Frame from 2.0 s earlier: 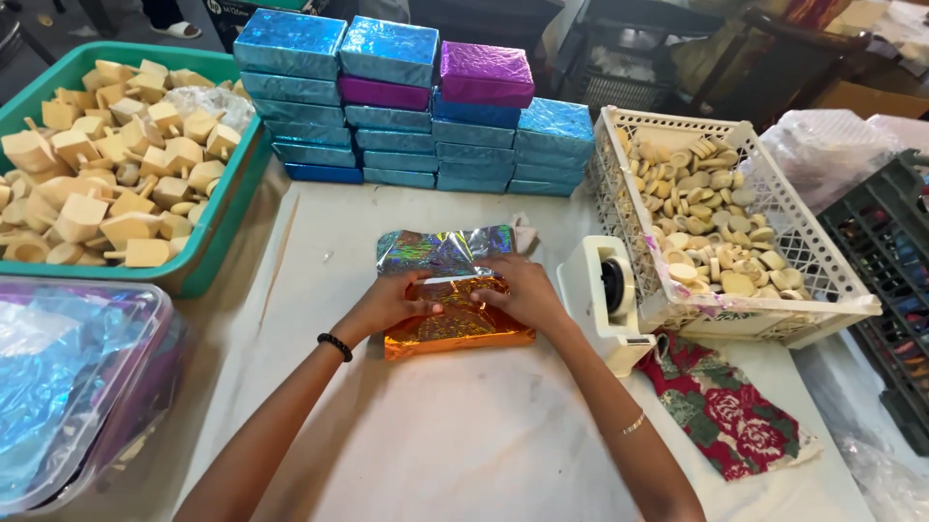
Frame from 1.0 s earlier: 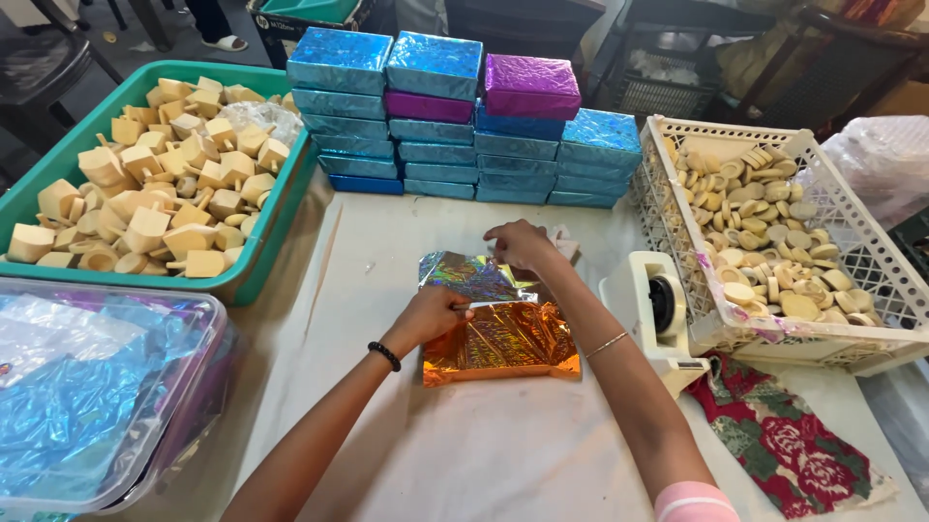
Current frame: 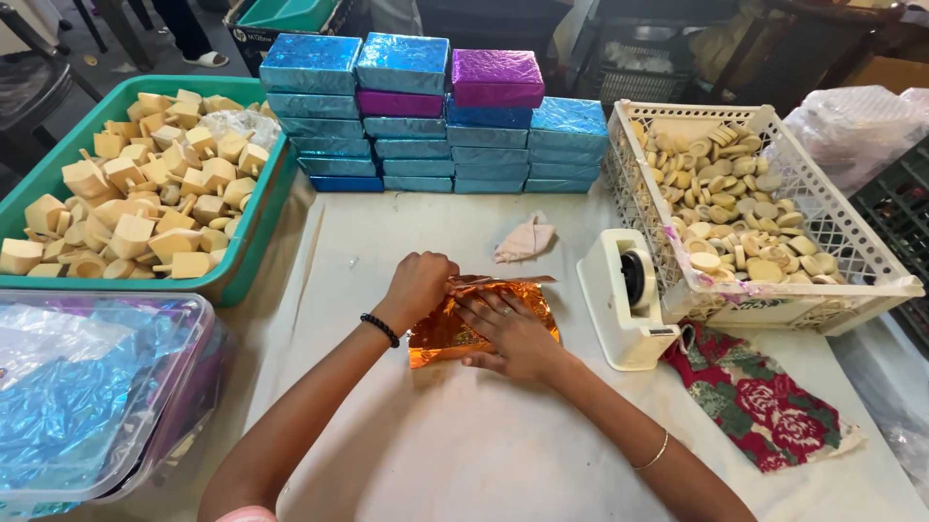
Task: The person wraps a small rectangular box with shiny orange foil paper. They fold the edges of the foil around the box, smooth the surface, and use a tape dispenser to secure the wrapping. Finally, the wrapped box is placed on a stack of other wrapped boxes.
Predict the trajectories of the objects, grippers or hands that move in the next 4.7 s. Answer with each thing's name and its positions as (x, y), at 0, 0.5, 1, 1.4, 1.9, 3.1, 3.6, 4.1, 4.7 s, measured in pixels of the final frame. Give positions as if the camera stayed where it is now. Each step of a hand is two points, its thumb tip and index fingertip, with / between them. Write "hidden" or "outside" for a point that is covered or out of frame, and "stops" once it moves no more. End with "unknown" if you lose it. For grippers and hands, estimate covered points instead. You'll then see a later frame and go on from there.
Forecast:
left hand: (446, 284)/(448, 282) (443, 301)/(463, 277) (477, 371)/(455, 296) (470, 356)/(454, 294) (466, 353)/(457, 303) stops
right hand: (463, 365)/(462, 309) (463, 364)/(463, 307) (518, 334)/(530, 301) (541, 302)/(520, 283) (542, 315)/(529, 308) (670, 324)/(659, 327) (667, 334)/(660, 329) (676, 335)/(666, 332) (672, 346)/(662, 350)

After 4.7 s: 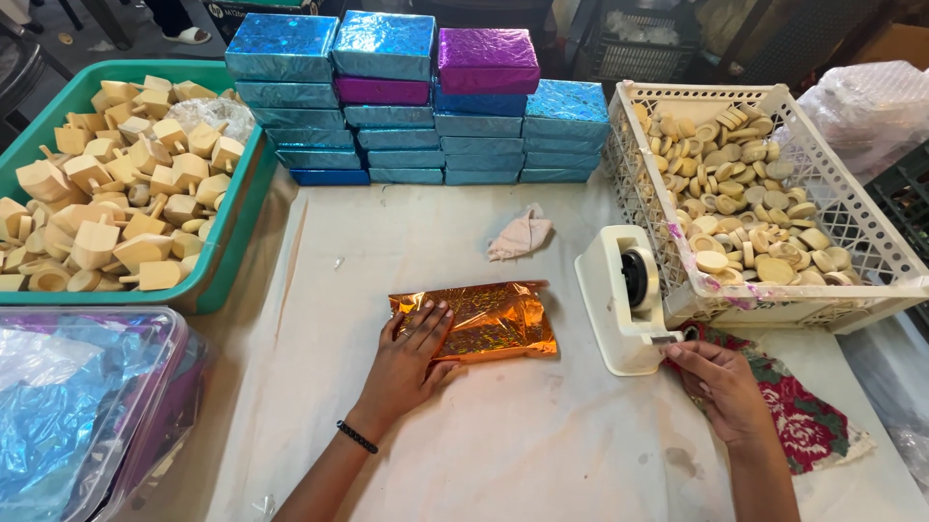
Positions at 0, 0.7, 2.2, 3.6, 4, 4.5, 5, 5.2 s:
right hand: (678, 349)/(667, 352) (669, 354)/(658, 357) (664, 354)/(680, 350) (520, 320)/(522, 263) (475, 319)/(478, 254) (478, 325)/(467, 265) (484, 321)/(498, 268) (468, 323)/(493, 283)

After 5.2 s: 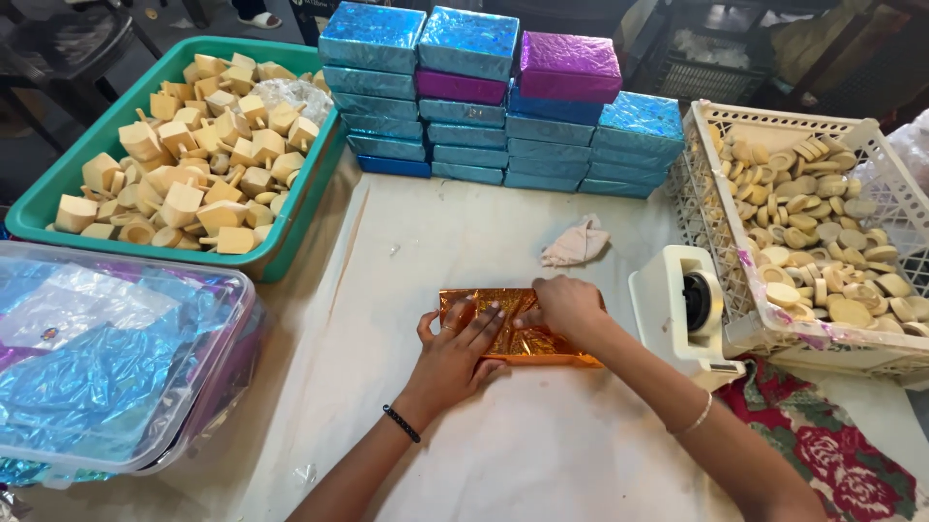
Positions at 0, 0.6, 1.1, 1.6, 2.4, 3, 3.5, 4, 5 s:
box wrapped in shiny orange foil: (520, 326) (526, 349) (531, 343) (549, 364) (551, 354) (556, 353) (551, 353) (550, 359) (542, 361)
left hand: (502, 363)/(499, 316) (482, 342)/(475, 319) (515, 374)/(481, 306) (536, 359)/(526, 327) (521, 326)/(504, 329) (549, 372)/(528, 340) (560, 385)/(543, 343) (548, 362)/(534, 324) (531, 317)/(537, 317)
right hand: (517, 330)/(545, 293) (564, 347)/(560, 328) (568, 371)/(583, 315) (574, 350)/(572, 312) (566, 320)/(566, 306) (568, 325)/(577, 294) (578, 326)/(589, 302) (598, 320)/(590, 302) (570, 318)/(568, 315)

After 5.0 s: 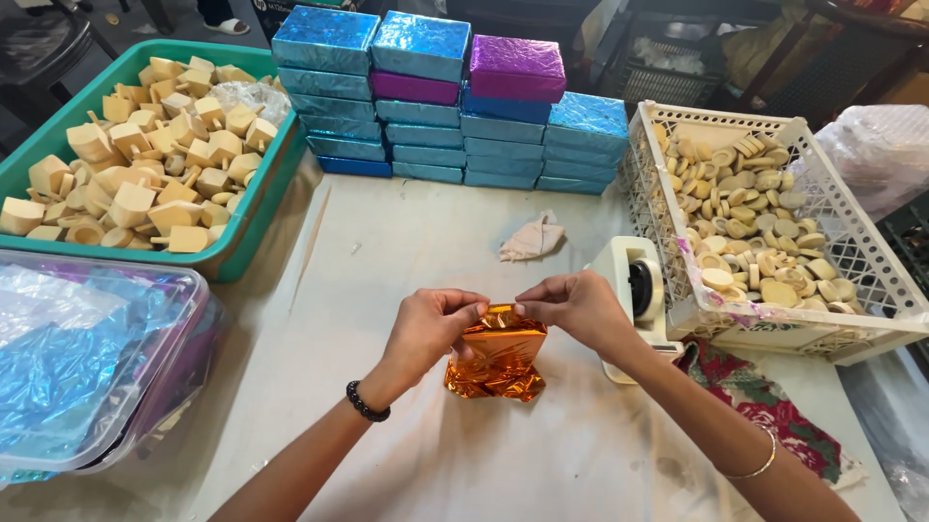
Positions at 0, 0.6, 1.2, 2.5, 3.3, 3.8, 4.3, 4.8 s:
left hand: (483, 306)/(490, 307) (484, 323)/(481, 300) (484, 335)/(482, 323) (473, 364)/(473, 336) stops
right hand: (521, 307)/(521, 305) (521, 319)/(521, 308) (517, 324)/(518, 312) (675, 345)/(673, 342) (665, 376)/(660, 375) (576, 384)/(575, 372) (501, 346)/(500, 287) (507, 349)/(524, 303)

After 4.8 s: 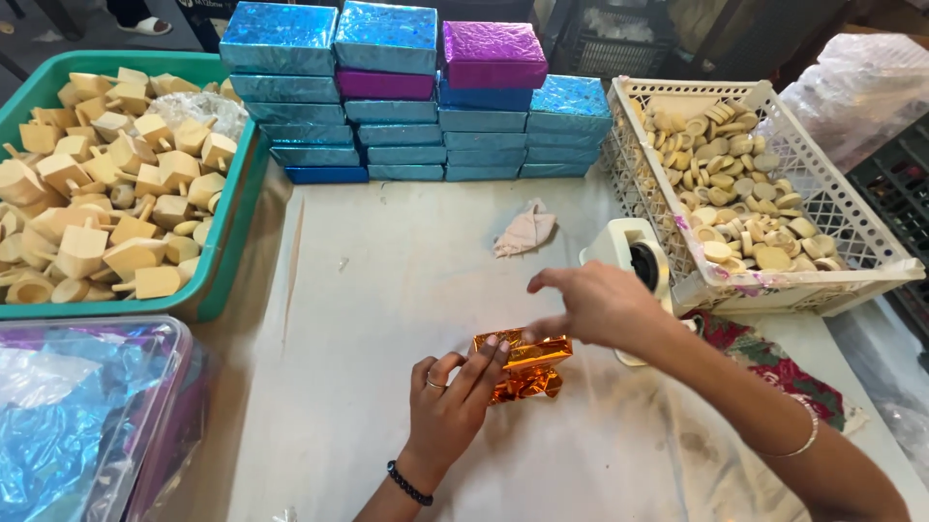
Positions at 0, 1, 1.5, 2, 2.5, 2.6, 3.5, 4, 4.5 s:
box wrapped in shiny orange foil: (523, 364) (496, 313) (496, 314) (498, 312) (513, 323) (514, 321) (502, 319) (506, 324) (510, 328)
left hand: (496, 371)/(500, 343) (492, 369)/(465, 326) (472, 369)/(464, 357) (472, 369)/(467, 364) (471, 380)/(473, 385) (470, 380)/(473, 386) (476, 382)/(469, 370) (482, 380)/(470, 380) (484, 378)/(472, 370)
right hand: (534, 345)/(540, 293) (527, 377)/(531, 326) (537, 353)/(544, 335) (538, 355)/(545, 354) (546, 373)/(560, 383) (546, 375)/(561, 384) (545, 365)/(553, 366) (551, 370)/(557, 359) (571, 368)/(569, 355)

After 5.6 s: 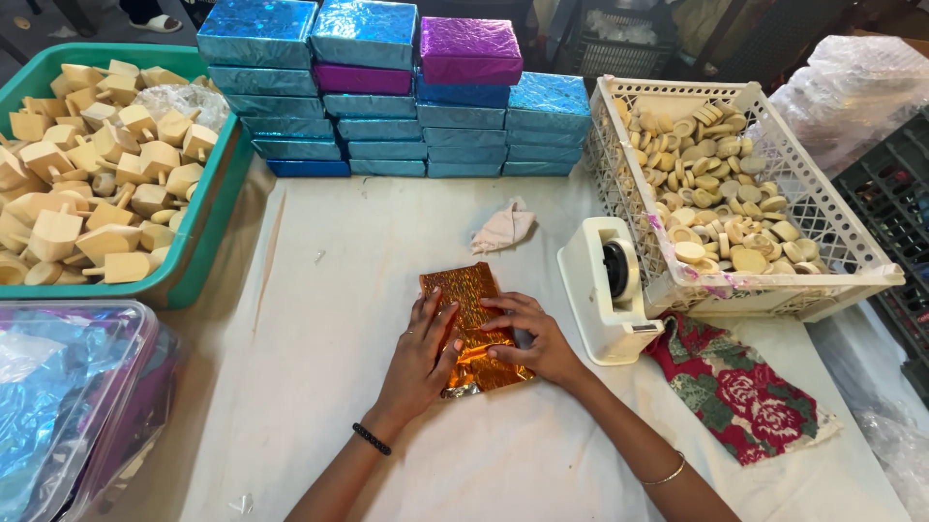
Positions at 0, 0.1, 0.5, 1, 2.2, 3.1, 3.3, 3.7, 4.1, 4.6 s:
left hand: (458, 341)/(453, 304) (462, 343)/(453, 305) (467, 350)/(453, 306) (476, 356)/(453, 305) (472, 364)/(451, 308) (442, 393)/(444, 391) (448, 417)/(441, 407) (463, 400)/(435, 416) (449, 401)/(431, 413) (448, 395)/(463, 386)

